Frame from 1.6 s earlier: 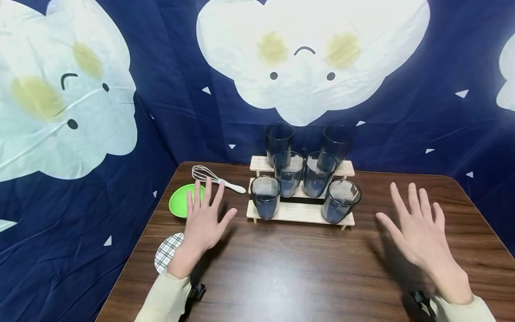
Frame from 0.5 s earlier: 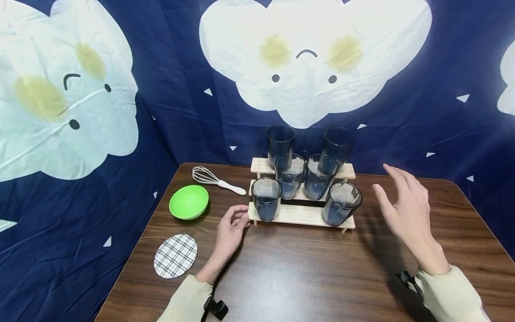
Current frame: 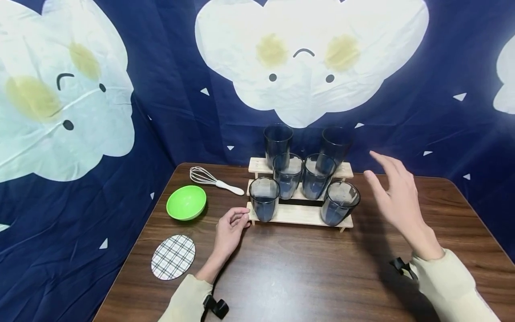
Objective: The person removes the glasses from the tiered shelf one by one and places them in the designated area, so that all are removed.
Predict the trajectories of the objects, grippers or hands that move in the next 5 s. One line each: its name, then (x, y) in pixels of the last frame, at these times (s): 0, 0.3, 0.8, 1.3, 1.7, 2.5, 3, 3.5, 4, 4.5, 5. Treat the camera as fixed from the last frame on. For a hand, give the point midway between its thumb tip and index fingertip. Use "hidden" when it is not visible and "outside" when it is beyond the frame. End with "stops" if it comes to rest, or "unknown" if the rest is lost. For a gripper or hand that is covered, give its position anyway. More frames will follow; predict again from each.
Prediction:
smoky blue drinking glass: (332, 149) (332, 149) (332, 149) (332, 149) (332, 149) (334, 149) (340, 145) (356, 143) (372, 150) (381, 160) (379, 169)
right hand: (362, 162) (356, 150) (346, 139) (337, 135) (332, 136) (330, 137) (336, 132) (352, 128) (373, 135) (380, 145) (377, 157)

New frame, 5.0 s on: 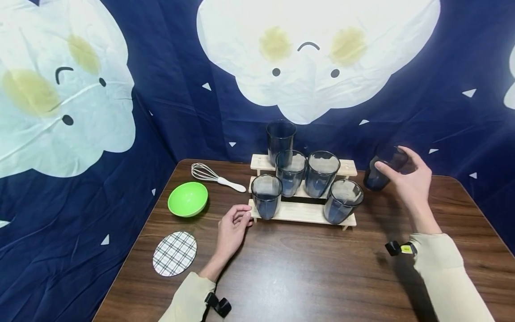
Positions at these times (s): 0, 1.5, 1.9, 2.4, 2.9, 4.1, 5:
smoky blue drinking glass: (384, 167) (373, 179) stops
right hand: (382, 155) (373, 172) (374, 173) (378, 169) (380, 163) (361, 154) (332, 160)

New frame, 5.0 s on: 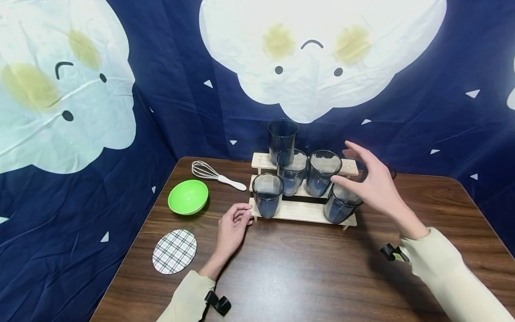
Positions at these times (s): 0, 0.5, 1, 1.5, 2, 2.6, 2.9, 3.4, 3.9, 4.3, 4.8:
smoky blue drinking glass: (323, 173) (323, 173) (323, 173) (323, 172) (323, 172) (326, 170) (327, 166) (330, 159) (335, 153) (337, 149) (344, 148)
right hand: (334, 160) (321, 162) (317, 162) (317, 163) (317, 164) (320, 161) (321, 157) (325, 149) (331, 140) (333, 135) (340, 131)

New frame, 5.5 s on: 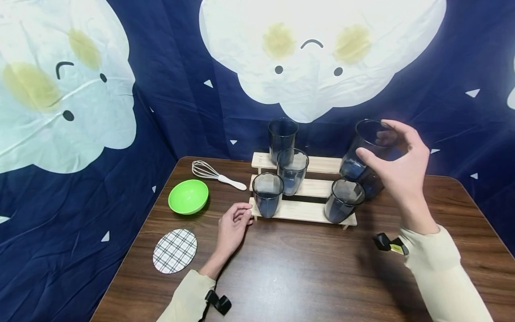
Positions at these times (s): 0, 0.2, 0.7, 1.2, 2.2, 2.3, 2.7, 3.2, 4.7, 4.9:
smoky blue drinking glass: (365, 150) (375, 153) (389, 159) (405, 165) (434, 168) (434, 168) (432, 172) (423, 176) (405, 185) (404, 184)
right hand: (366, 135) (376, 137) (392, 144) (407, 150) (439, 155) (438, 156) (435, 160) (426, 166) (406, 176) (406, 175)

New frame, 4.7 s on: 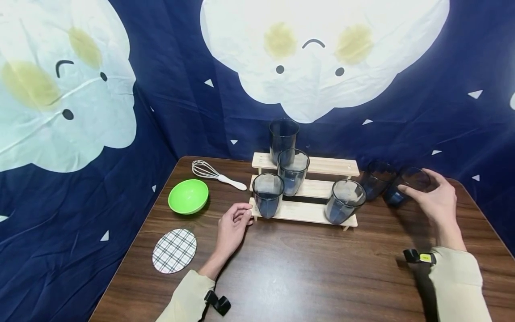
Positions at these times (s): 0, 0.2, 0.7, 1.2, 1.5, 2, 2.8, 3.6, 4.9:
right hand: (407, 177) (407, 176) (410, 177) (412, 175) (415, 173) (416, 170) (392, 172) (353, 189) (341, 195)

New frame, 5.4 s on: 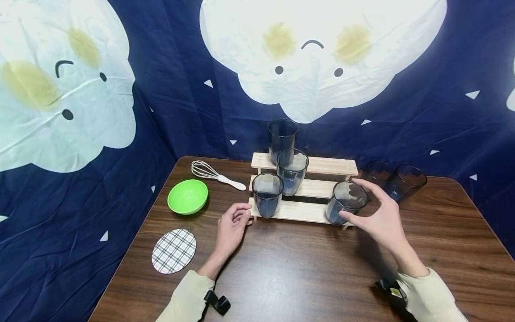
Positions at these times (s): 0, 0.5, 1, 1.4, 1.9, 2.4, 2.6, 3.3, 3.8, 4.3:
smoky blue drinking glass: (346, 202) (363, 198) (383, 193) (398, 190) (424, 187) (446, 185) (452, 184) (467, 186) (457, 187) (448, 190)
right hand: (342, 197) (361, 192) (382, 187) (399, 184) (426, 180) (451, 177) (458, 176) (472, 175) (461, 179) (451, 182)

